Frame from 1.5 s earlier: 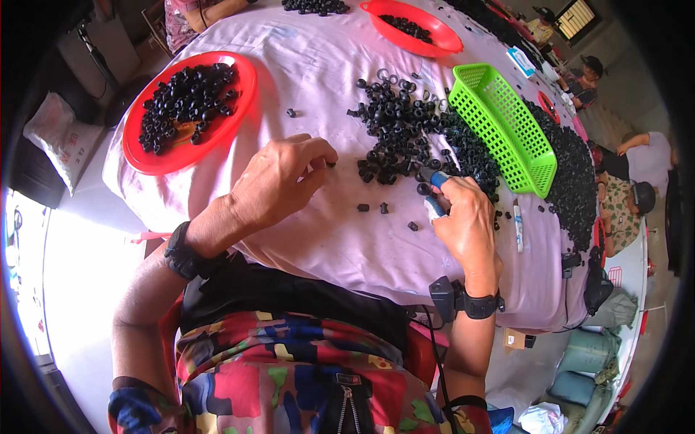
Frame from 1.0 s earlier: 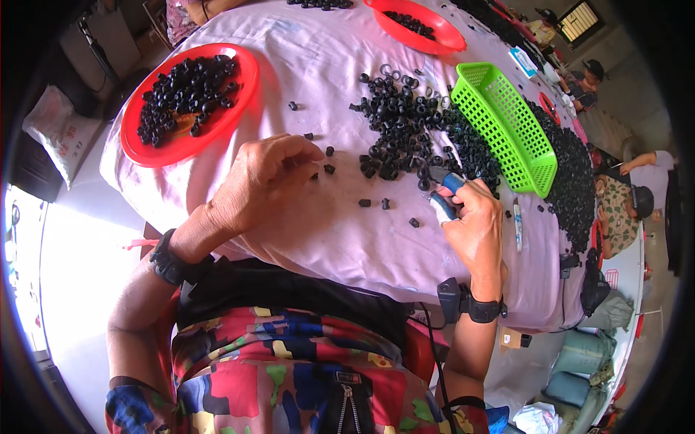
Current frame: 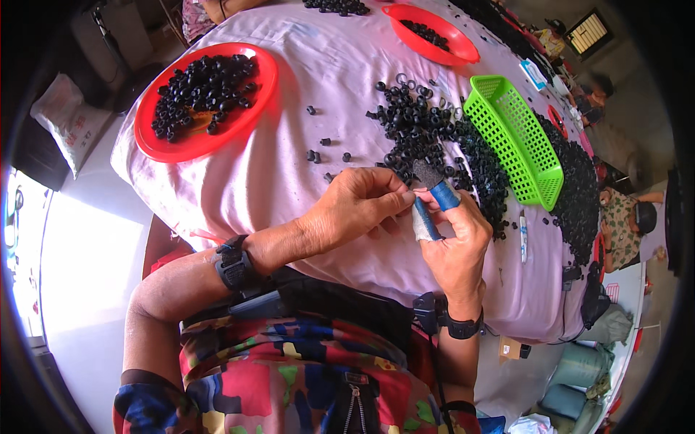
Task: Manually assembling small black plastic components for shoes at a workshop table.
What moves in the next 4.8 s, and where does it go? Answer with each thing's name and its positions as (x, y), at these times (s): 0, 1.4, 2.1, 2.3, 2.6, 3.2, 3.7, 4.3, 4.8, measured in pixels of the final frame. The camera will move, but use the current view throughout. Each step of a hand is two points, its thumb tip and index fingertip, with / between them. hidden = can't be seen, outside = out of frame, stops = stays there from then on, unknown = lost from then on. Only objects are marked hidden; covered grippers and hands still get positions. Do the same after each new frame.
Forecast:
small black round plastic cap: hidden hidden hidden hidden hidden hidden (388, 180) (366, 221) (348, 204)
left hand: (411, 197)/(403, 208) (372, 219)/(371, 238) (389, 235)/(387, 247) (387, 233)/(388, 244) (387, 237)/(381, 246) (385, 165)/(379, 155) (379, 186)/(385, 170) (367, 229)/(364, 218) (348, 214)/(356, 206)
right hand: (421, 206)/(423, 189) (381, 235)/(385, 215) (390, 246)/(396, 223) (389, 250)/(393, 219) (391, 250)/(390, 228) (424, 225)/(430, 207) (420, 222)/(426, 206) (387, 224)/(382, 209) (420, 208)/(425, 200)

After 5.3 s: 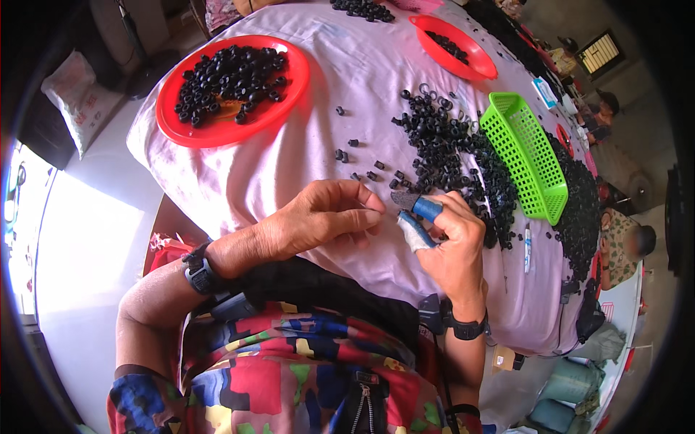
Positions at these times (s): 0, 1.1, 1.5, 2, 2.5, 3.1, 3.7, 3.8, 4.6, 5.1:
left hand: (376, 218)/(380, 216) (376, 209)/(387, 223) (376, 227)/(388, 223) (379, 225)/(386, 222) (375, 226)/(384, 224) (377, 231)/(382, 230) (376, 228)/(377, 221) (378, 228)/(378, 222) (387, 210)/(389, 219) (382, 207)/(389, 218)
right hand: (409, 223)/(410, 208) (407, 231)/(410, 215) (401, 231)/(404, 215) (403, 230)/(406, 214) (403, 231)/(407, 213) (401, 234)/(405, 220) (396, 229)/(403, 219) (396, 229)/(403, 220) (387, 232)/(395, 199) (382, 227)/(389, 192)

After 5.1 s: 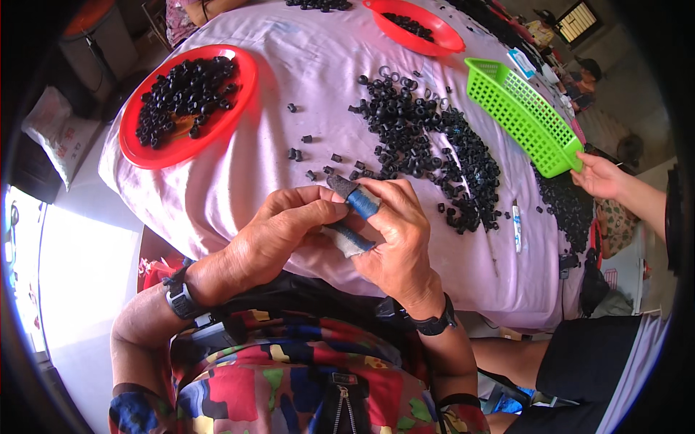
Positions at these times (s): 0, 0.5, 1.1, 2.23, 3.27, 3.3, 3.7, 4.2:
left hand: (339, 203)/(351, 213) (347, 220)/(362, 224) (350, 220)/(358, 235) (353, 225)/(358, 224) (355, 226)/(361, 222) (355, 226)/(362, 222) (355, 231)/(354, 226) (353, 226)/(352, 216)
right hand: (346, 223)/(345, 186) (358, 222)/(362, 196) (357, 231)/(353, 200) (379, 227)/(381, 210) (384, 227)/(387, 214) (384, 227)/(387, 214) (379, 230)/(380, 216) (370, 225)/(377, 214)

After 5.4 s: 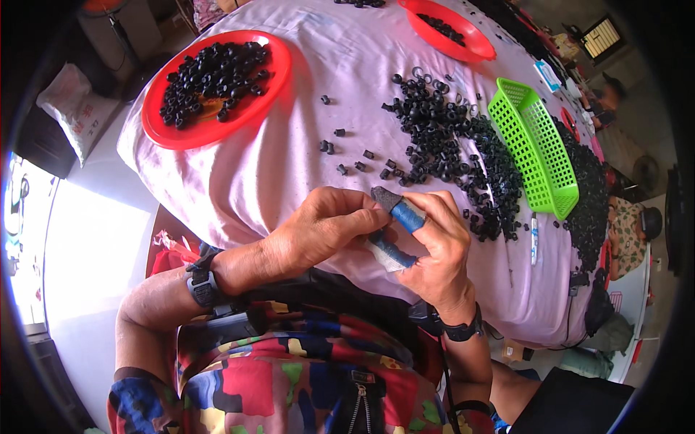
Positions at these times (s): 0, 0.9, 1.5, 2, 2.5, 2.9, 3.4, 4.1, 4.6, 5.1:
small black round plastic cap: hidden (386, 225) (398, 228) (398, 249) (395, 251) (414, 238) (410, 234) (403, 228) hidden hidden
left hand: (384, 212)/(388, 230) (380, 221)/(390, 238) (393, 266)/(414, 183) (396, 279)/(425, 202) (395, 293)/(423, 217) (389, 228)/(394, 198) (392, 232)/(396, 234) (380, 205)/(391, 226) (234, 62)/(261, 67) (396, 135)/(410, 113)
right hand: (384, 234)/(390, 202) (387, 236)/(389, 207) (394, 237)/(401, 207) (395, 255)/(402, 224) (397, 276)/(398, 237) (407, 247)/(411, 220) (399, 238)/(399, 205) (393, 237)/(403, 209) (428, 214)/(433, 203) (445, 218)/(453, 210)

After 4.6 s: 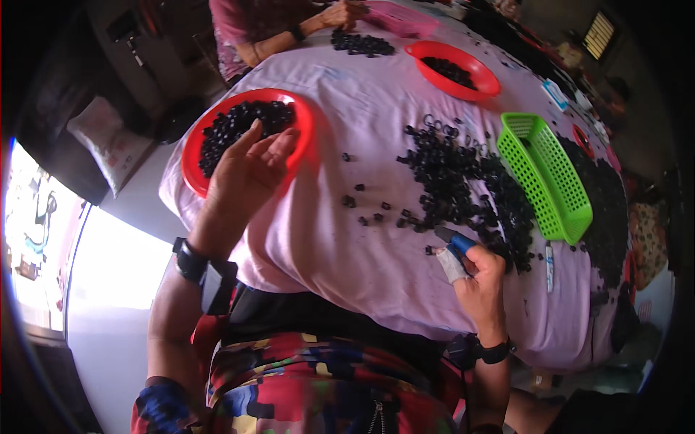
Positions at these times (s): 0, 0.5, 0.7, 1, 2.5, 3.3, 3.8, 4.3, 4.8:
small black round plastic cap: hidden hidden hidden hidden hidden hidden (417, 258) (408, 277) (400, 281)
left hand: (265, 124)/(289, 128) (413, 184)/(425, 161) (393, 197)/(409, 177) (414, 235)/(427, 224) (424, 218)/(424, 214) (403, 176)/(402, 173) (429, 243)/(428, 255) (413, 262)/(420, 274) (395, 274)/(410, 273)
right hand: (443, 256)/(448, 245) (460, 258)/(468, 250) (470, 267)/(476, 257) (473, 271)/(481, 265) (456, 288)/(466, 272) (472, 278)/(482, 267) (442, 278)/(459, 256) (423, 281)/(428, 262) (417, 282)/(422, 267)

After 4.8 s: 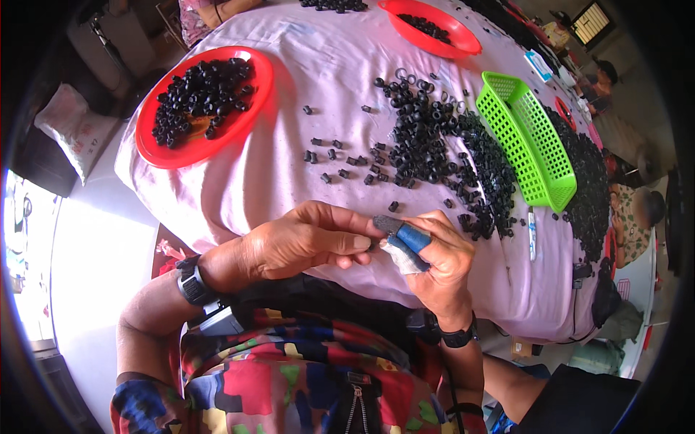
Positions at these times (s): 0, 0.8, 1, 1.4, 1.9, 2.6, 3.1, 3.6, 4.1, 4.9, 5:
small black round plastic cap: (371, 245) hidden hidden hidden hidden (376, 222) (371, 216) (376, 220) (376, 222) (346, 207) (350, 220)
left hand: (365, 237)/(382, 236) (378, 248)/(377, 255) (361, 234)/(363, 239) (369, 241)/(364, 251) (359, 219)/(384, 210) (372, 226)/(392, 210) (355, 211)/(381, 208) (360, 215)/(379, 214) (363, 219)/(381, 217) (336, 194)/(358, 201) (345, 202)/(362, 211)
right hand: (390, 246)/(395, 229) (399, 255)/(395, 234) (374, 256)/(382, 229) (377, 253)/(384, 238) (413, 234)/(418, 221) (393, 232)/(400, 213) (405, 235)/(411, 216) (395, 238)/(398, 215) (392, 236)/(390, 215) (409, 214)/(402, 199) (404, 218)/(400, 200)

